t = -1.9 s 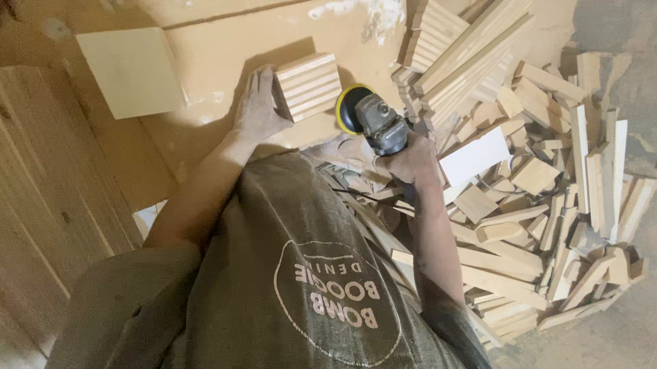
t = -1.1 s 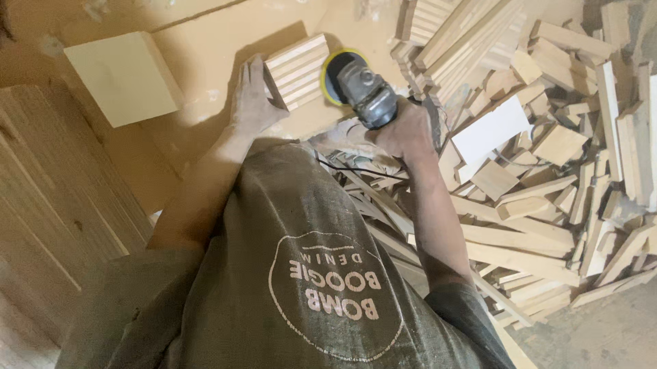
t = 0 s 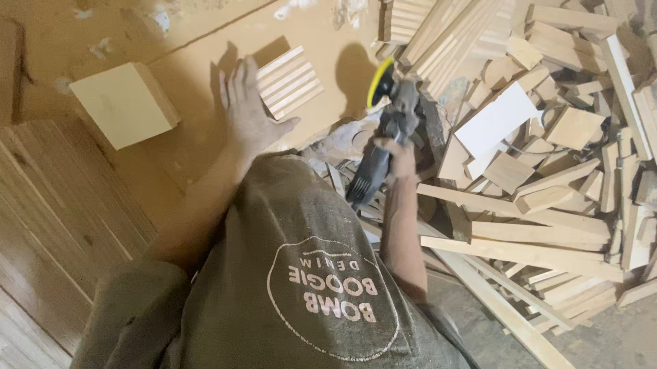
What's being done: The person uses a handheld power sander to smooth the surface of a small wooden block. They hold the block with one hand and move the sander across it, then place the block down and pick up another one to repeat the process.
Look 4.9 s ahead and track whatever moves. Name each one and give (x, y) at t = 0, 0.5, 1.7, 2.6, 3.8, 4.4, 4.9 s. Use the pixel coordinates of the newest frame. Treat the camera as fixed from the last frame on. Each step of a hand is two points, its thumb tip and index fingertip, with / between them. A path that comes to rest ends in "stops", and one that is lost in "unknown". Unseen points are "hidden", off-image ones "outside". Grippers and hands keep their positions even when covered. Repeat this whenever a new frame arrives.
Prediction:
power sander with yellow disc: (390, 128) (409, 164) (332, 82) (334, 102) (295, 108) (316, 79) (379, 122)
layered stack of square wooden pieces: (287, 83) (300, 78) (281, 94) (279, 94) (276, 84) (275, 95) (278, 91)
left hand: (302, 119)/(248, 59) (300, 112)/(267, 60) (283, 125)/(253, 80) (281, 130)/(252, 82) (280, 127)/(249, 81) (279, 127)/(248, 80) (299, 123)/(248, 66)
right hand: (376, 141)/(385, 123) (400, 176)/(401, 160) (347, 124)/(363, 106) (353, 144)/(361, 112) (329, 147)/(324, 115) (339, 121)/(342, 94) (365, 146)/(362, 140)

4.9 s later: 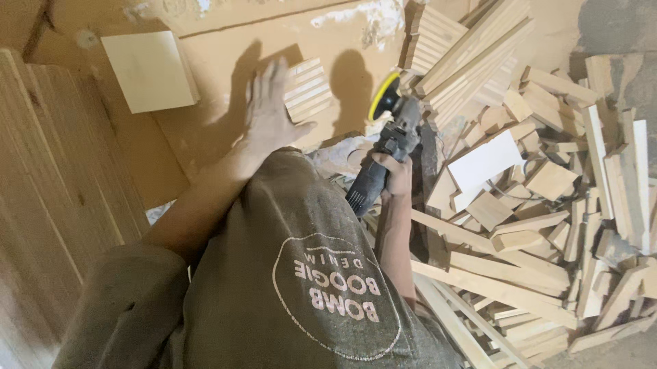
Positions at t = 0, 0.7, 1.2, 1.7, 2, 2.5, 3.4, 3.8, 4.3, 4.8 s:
power sander with yellow disc: (392, 138) (411, 168) (412, 164) (412, 171) (419, 180) (414, 188) (413, 184) (404, 186) (386, 151) (338, 130)
layered stack of square wooden pieces: (304, 90) (201, 59) (134, 59) (134, 69) stops
layered stack of square wooden pieces: hidden hidden hidden hidden outside outside (356, 76) (329, 99) (316, 94) (311, 88)
left hand: (316, 125)/(281, 60) (198, 72)/(162, 85) (145, 74)/(144, 83) (267, 87)/(271, 89) outside outside (346, 101)/(350, 9) (327, 120)/(332, 50) (310, 138)/(269, 60) (317, 129)/(282, 70)
right hand: (376, 157)/(372, 152) (398, 177)/(401, 163) (397, 175)/(400, 163) (397, 178)/(401, 169) (404, 192)/(406, 178) (399, 198)/(406, 189) (398, 197)/(398, 183) (387, 201)/(392, 187) (372, 180)/(382, 169) (351, 168)/(364, 150)

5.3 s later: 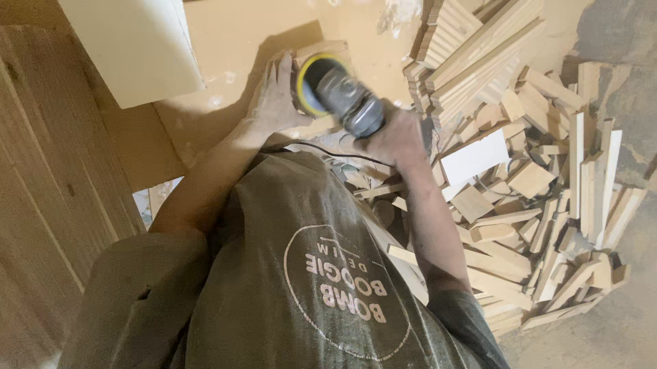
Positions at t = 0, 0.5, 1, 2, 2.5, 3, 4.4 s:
power sander with yellow disc: (342, 95) (357, 79) (362, 109) (381, 123) (389, 111) (405, 166) (363, 80)
layered stack of square wooden pieces: (320, 68) (317, 83) (319, 78) (325, 76) (327, 76) (345, 68) (319, 74)
left hand: (314, 117)/(290, 52) (312, 120)/(289, 52) (312, 121)/(289, 52) (312, 118)/(289, 49) (311, 115)/(289, 48) (335, 102)/(343, 23) (304, 110)/(289, 40)
right hand: (362, 144)/(371, 112) (370, 127)/(379, 102) (375, 157)/(382, 130) (378, 167)/(403, 130) (392, 159)/(403, 131) (394, 176)/(397, 162) (372, 128)/(387, 113)

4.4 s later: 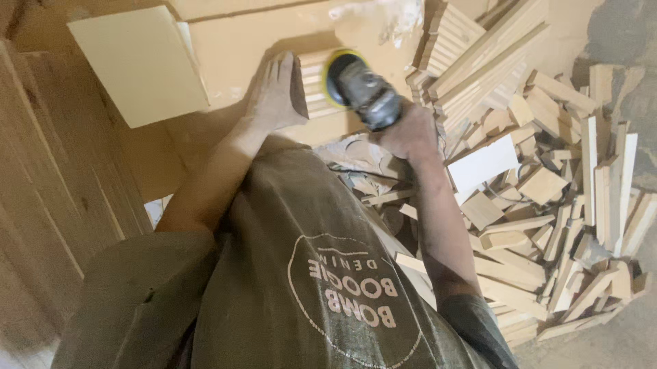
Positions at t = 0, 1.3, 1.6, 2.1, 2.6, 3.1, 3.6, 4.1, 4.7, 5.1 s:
power sander with yellow disc: (362, 90) (343, 110) (385, 109) (389, 116) (368, 120) (333, 108) (407, 124) (408, 177) (402, 166) (375, 137)
layered stack of square wooden pieces: (319, 85) (326, 70) (324, 77) (324, 78) (321, 78) (328, 71) (325, 75) (338, 77) (331, 80) (331, 81)
left hand: (306, 120)/(289, 53) (306, 114)/(290, 50) (302, 115)/(289, 50) (304, 116)/(289, 50) (305, 118)/(287, 52) (311, 113)/(293, 53) (309, 111)/(290, 46) (330, 114)/(335, 41) (326, 128)/(294, 40) (318, 121)/(298, 52)
right hand: (372, 136)/(386, 121) (361, 151)/(368, 128) (387, 155)/(401, 130) (388, 157)/(401, 129) (369, 163)/(384, 143) (350, 151)/(355, 113) (392, 152)/(404, 147) (401, 185)/(398, 171) (384, 180)/(390, 177) (375, 176)/(392, 144)

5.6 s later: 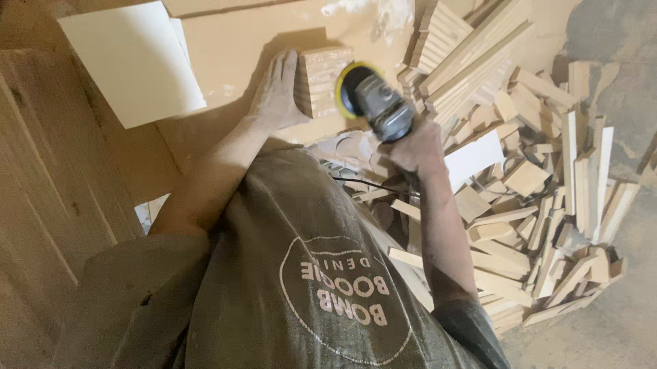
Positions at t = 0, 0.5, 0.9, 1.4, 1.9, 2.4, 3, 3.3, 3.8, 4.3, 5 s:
power sander with yellow disc: (377, 103) (366, 88) (380, 75) (386, 98) (345, 123) (365, 135) (375, 104) (344, 102) (357, 76) (390, 145) (392, 165)
left hand: (318, 122)/(293, 51) (314, 112)/(294, 52) (317, 117)/(296, 51) (316, 118)/(293, 49) (314, 109)/(293, 48) (313, 115)/(291, 49) (312, 113)/(293, 49) (309, 115)/(292, 49) (310, 113)/(294, 47) (316, 113)/(300, 42) (328, 124)/(316, 45)
right hand: (383, 149)/(399, 121) (375, 139)/(391, 106) (383, 122)/(400, 108) (390, 141)/(396, 121) (369, 163)/(371, 141) (376, 173)/(382, 152) (382, 149)/(392, 134) (362, 151)/(372, 120) (369, 126)/(379, 92) (379, 160)/(381, 148) (378, 176)/(379, 168)

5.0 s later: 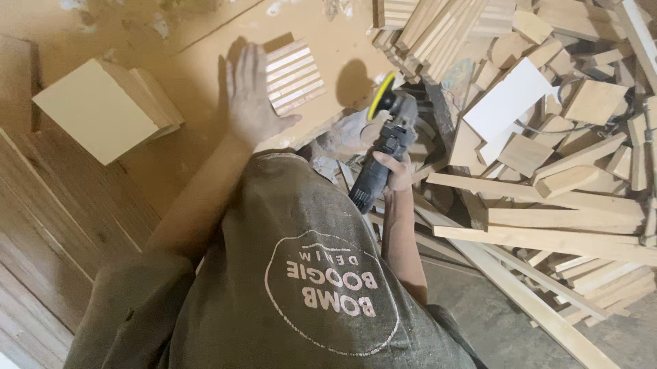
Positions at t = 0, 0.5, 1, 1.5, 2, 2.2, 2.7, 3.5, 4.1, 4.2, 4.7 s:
power sander with yellow disc: (389, 138) (341, 116) (325, 79) (335, 65) (326, 124) (340, 92) (348, 104) (340, 106) (359, 59) (370, 66) (404, 140)
left hand: (303, 117)/(262, 48) (288, 118)/(248, 56) (292, 120)/(255, 65) (294, 122)/(255, 66) (286, 118)/(254, 64) (288, 117)/(253, 62) (289, 121)/(253, 63) (286, 117)/(254, 61) (285, 116)/(254, 61) (292, 119)/(249, 55) (298, 101)/(264, 44)
right hand: (376, 154)/(379, 145) (348, 151)/(362, 138) (345, 124)/(356, 90) (351, 110)/(361, 77) (356, 163)/(350, 132) (361, 135)/(364, 98) (358, 144)/(370, 108) (361, 144)/(363, 120) (362, 97)/(375, 86) (365, 104)/(377, 84) (395, 155)/(396, 143)

